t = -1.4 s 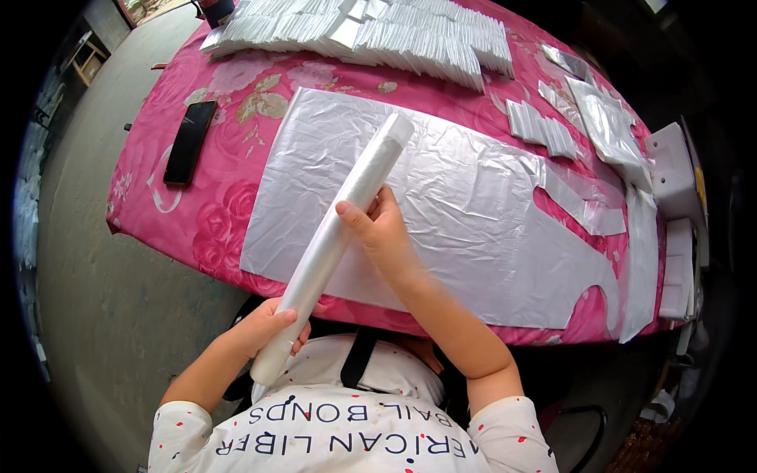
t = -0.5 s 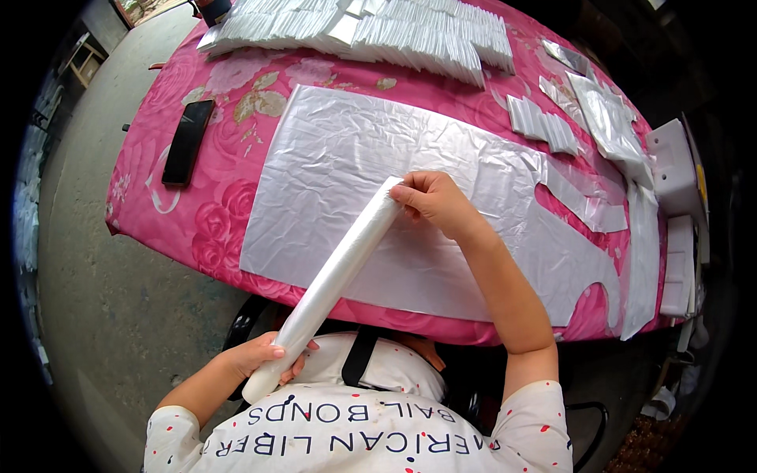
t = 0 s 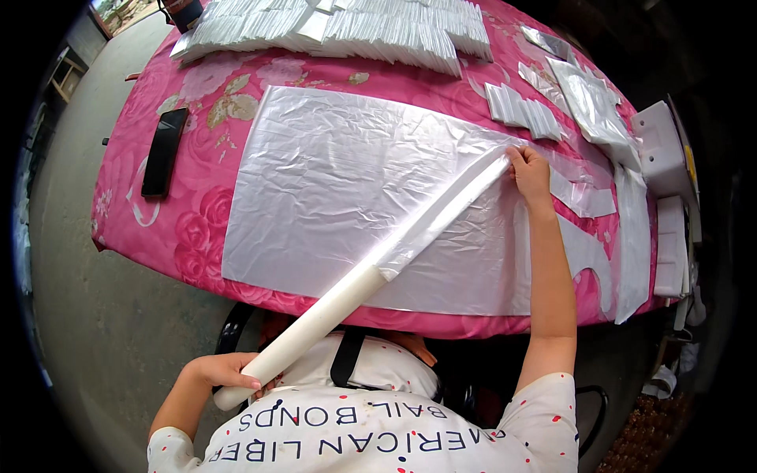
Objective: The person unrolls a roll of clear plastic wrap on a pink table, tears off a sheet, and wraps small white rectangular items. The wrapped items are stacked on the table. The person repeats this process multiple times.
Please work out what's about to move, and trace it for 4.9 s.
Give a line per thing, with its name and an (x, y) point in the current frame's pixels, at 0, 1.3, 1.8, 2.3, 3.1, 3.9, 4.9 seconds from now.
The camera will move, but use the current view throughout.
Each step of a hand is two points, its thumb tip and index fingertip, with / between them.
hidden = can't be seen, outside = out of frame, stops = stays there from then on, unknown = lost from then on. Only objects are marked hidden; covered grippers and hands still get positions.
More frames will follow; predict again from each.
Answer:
white plastic pipe: (305, 331) (391, 235) (501, 182) (412, 240) (406, 149) stops
translucent white plastic bag: (435, 215) (400, 211) (403, 213) (395, 216) (393, 240) (404, 210) (405, 204)
left hand: (260, 386)/(281, 372) (378, 353)/(395, 305) (364, 354)/(406, 310) (381, 330)/(414, 315) (363, 328)/(390, 311) (373, 253)/(372, 204) (387, 258)/(395, 219)
right hand: (508, 149)/(505, 156) (413, 225)/(415, 191) (514, 219)/(521, 192) (432, 252)/(421, 226) (409, 272)/(382, 253) (411, 231)/(409, 239) (414, 233)/(406, 206)

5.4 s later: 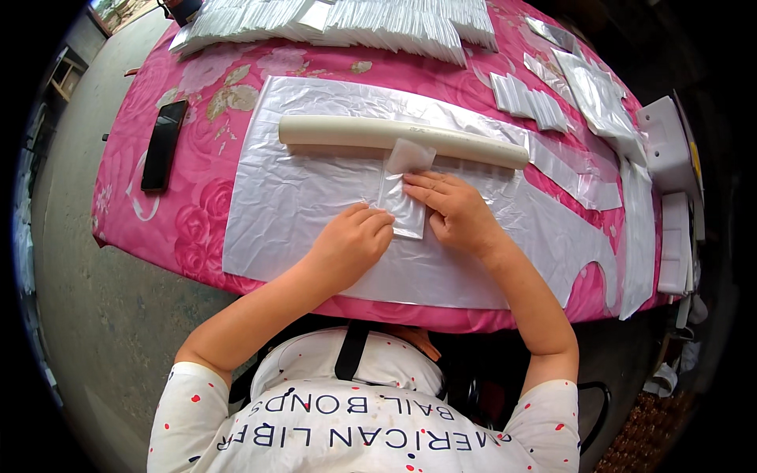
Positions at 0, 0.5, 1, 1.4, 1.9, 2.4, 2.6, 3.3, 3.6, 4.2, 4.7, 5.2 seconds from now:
white plastic pipe: (405, 137) (405, 137) (405, 137) (405, 137) (405, 137) (405, 137) (405, 137) (405, 137) (405, 137) (405, 137) (405, 137) (414, 152)
translucent white plastic bag: (405, 195) (397, 255) (396, 255) (395, 228) (393, 220) (398, 219) (401, 220) (388, 218) (327, 255) (421, 184) (556, 124) (563, 118)
left hand: (377, 242)/(388, 231) (369, 300)/(387, 273) (369, 286)/(388, 265) (369, 259)/(370, 208) (377, 240)/(347, 182) (421, 252)/(400, 185) (423, 259)/(395, 185) (336, 302)/(349, 288) (295, 324)/(308, 321) (316, 324)/(315, 300) (332, 329)/(336, 307) (380, 307)/(394, 285)
right hand: (433, 207)/(410, 190) (412, 277)/(400, 267) (418, 275)/(408, 264) (417, 243)/(419, 246) (409, 226)/(419, 245) (411, 227)/(423, 246) (411, 231)/(421, 244) (370, 226)/(376, 186) (297, 279)/(304, 223) (447, 181)/(449, 173) (558, 120)/(566, 119) (481, 196)/(483, 158)

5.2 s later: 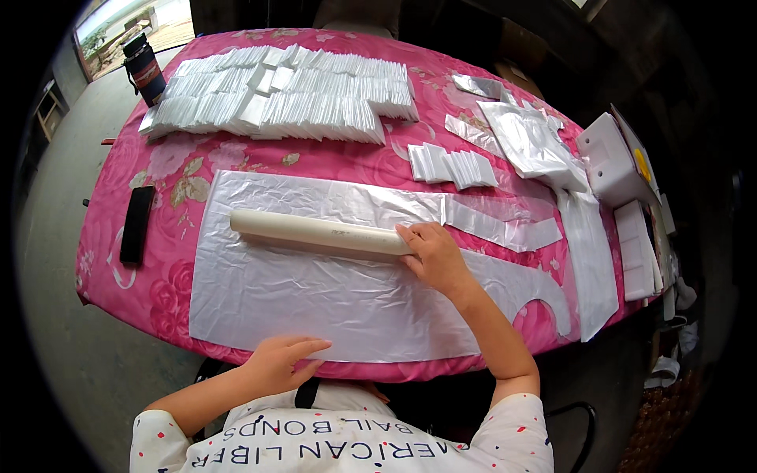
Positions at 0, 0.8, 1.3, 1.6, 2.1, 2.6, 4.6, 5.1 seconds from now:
white plastic pipe: (331, 234) (416, 291) (422, 297) (422, 298) (422, 299) (420, 302) (433, 306) (436, 306)
translucent white plastic bag: (367, 274) (367, 274) (367, 274) (380, 275) (378, 275) (340, 268) (323, 264) (327, 268)
left hand: (318, 365)/(327, 346) (413, 344)/(416, 292) (416, 351)/(418, 298) (417, 352)/(418, 299) (425, 349)/(425, 316) (275, 299)/(277, 281) (246, 273)/(249, 250) (417, 320)/(421, 282)
right hand: (404, 261)/(400, 228) (416, 352)/(432, 317) (541, 303)/(549, 289) (552, 304)/(554, 301) (428, 366)/(440, 362) (402, 393)/(430, 387) (420, 389)/(427, 381) (424, 394)/(429, 385)

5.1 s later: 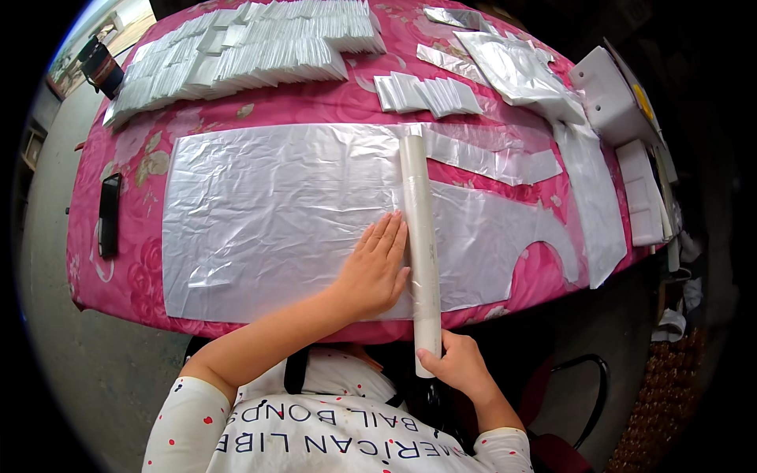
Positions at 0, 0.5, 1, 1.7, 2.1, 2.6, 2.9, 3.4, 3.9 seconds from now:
white plastic pipe: (423, 251) (418, 249) (418, 248) (418, 248) (418, 248) (421, 251) (419, 250) (357, 255) (259, 256)
translucent white plastic bag: (307, 221) (306, 222) (306, 221) (315, 210) (300, 219) (294, 220) (294, 219) (320, 213) (276, 222)
left hand: (403, 269)/(403, 224) (401, 270)/(397, 224) (401, 273)/(398, 227) (405, 266)/(400, 225) (408, 265)/(407, 224) (385, 209)/(387, 175) (388, 144)/(400, 158) (295, 203)/(305, 192) (196, 325)/(203, 308)
right hand: (418, 354)/(425, 342) (412, 261)/(427, 267) (477, 128)/(465, 122) (226, 204)/(220, 175) (210, 289)/(198, 247) (419, 274)/(421, 236) (429, 277)/(429, 243) (318, 311)/(300, 275) (270, 272)/(253, 240)

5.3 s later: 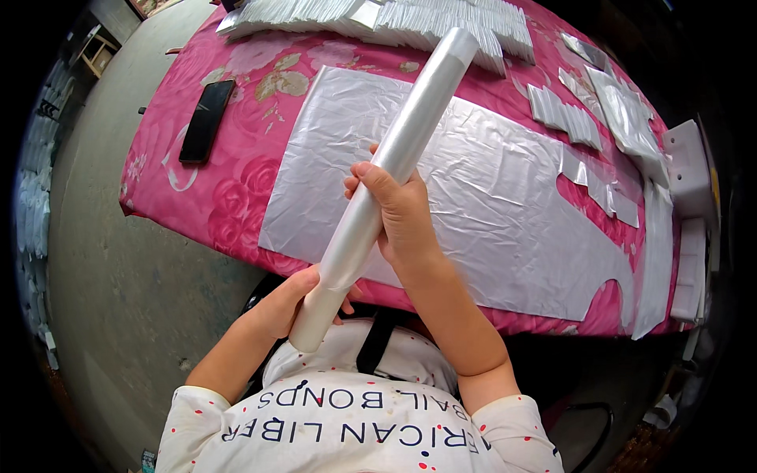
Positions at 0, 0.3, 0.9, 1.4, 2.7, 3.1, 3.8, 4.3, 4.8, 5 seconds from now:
white plastic pipe: (376, 194) (369, 219) (350, 259) (349, 270) (426, 230) (425, 238) (438, 255) (450, 127) (445, 157) (445, 157)
translucent white plastic bag: (390, 163) (388, 194) (372, 233) (379, 238) (432, 204) (426, 206) (423, 211) (422, 215) (421, 226) (419, 230)
left hand: (323, 271)/(352, 276) (323, 272)/(349, 292) (300, 307)/(333, 332) (304, 337)/(334, 326) (382, 332)/(410, 276) (393, 338)/(416, 287) (391, 311)/(424, 290) (394, 319)/(427, 301) (377, 313)/(402, 300) (386, 295)/(410, 261)
right hand: (359, 168)/(370, 149) (373, 174)/(385, 161) (445, 147)/(438, 149) (454, 155)/(453, 163) (478, 127)/(477, 127) (431, 251)/(428, 214) (452, 268)/(441, 234) (450, 142)/(444, 111) (431, 282)/(406, 258) (430, 274)/(418, 249)

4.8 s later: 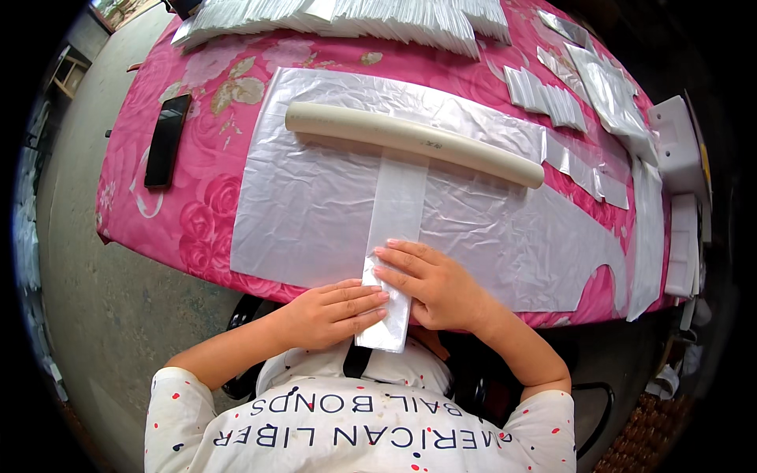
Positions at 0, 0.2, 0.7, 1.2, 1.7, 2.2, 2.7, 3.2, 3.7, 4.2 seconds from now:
translucent white plastic bag: (395, 231) (394, 235) (401, 196) (401, 195) (403, 201) (392, 258) (392, 260) (389, 227) (390, 220) (395, 225)
left hand: (358, 324)/(382, 310) (365, 305)/(386, 269) (383, 265)/(380, 204) (392, 276)/(396, 219) (377, 239)/(396, 207) (366, 306)/(385, 277) (365, 294)/(385, 275) (369, 247)/(348, 194) (392, 260)/(409, 220) (421, 276)/(395, 192)
right hand: (411, 288)/(382, 267) (410, 279)/(394, 256) (412, 227)/(413, 235) (419, 241)/(429, 203) (438, 219)/(411, 194) (415, 287)/(399, 273) (416, 286)/(404, 273) (410, 238)/(417, 247) (408, 231)/(420, 251) (407, 242)/(422, 251)

